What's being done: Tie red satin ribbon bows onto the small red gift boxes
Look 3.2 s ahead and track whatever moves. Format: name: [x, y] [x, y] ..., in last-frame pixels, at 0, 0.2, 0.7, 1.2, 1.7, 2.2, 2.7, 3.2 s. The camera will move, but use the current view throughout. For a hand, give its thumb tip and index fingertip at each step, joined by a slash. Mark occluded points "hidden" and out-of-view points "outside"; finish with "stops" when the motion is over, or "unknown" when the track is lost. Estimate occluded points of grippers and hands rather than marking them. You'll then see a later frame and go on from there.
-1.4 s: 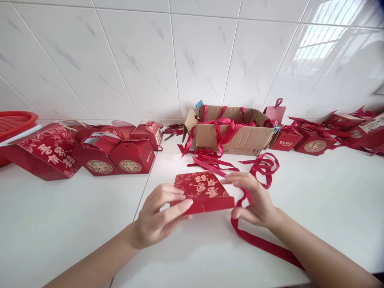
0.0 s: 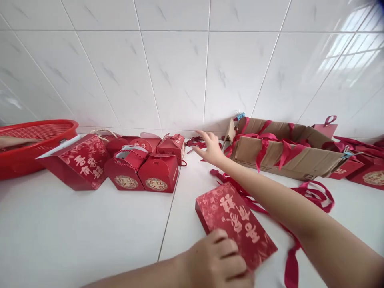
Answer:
flat red gift box with gold characters: [234, 226] [234, 225] [234, 223] [253, 277] [256, 242] [229, 225] [230, 225] [232, 227]
bunch of red ornaments and tassels: [195, 144] [195, 146] [199, 155] [234, 190] [287, 215] stops
long red satin ribbon: [292, 264] [292, 264] [292, 264] [292, 264] [292, 264] outside [325, 242] [356, 203]
looped red satin ribbon: [315, 196] [315, 196] [315, 196] [315, 196] [315, 196] [315, 196] [322, 200] [332, 191]
right hand: [195, 147]/[197, 133] [185, 137]/[192, 133] [187, 151]/[193, 149] [235, 199]/[229, 189] [307, 181]/[287, 188] outside [335, 226]/[322, 227] [292, 195]/[284, 193]

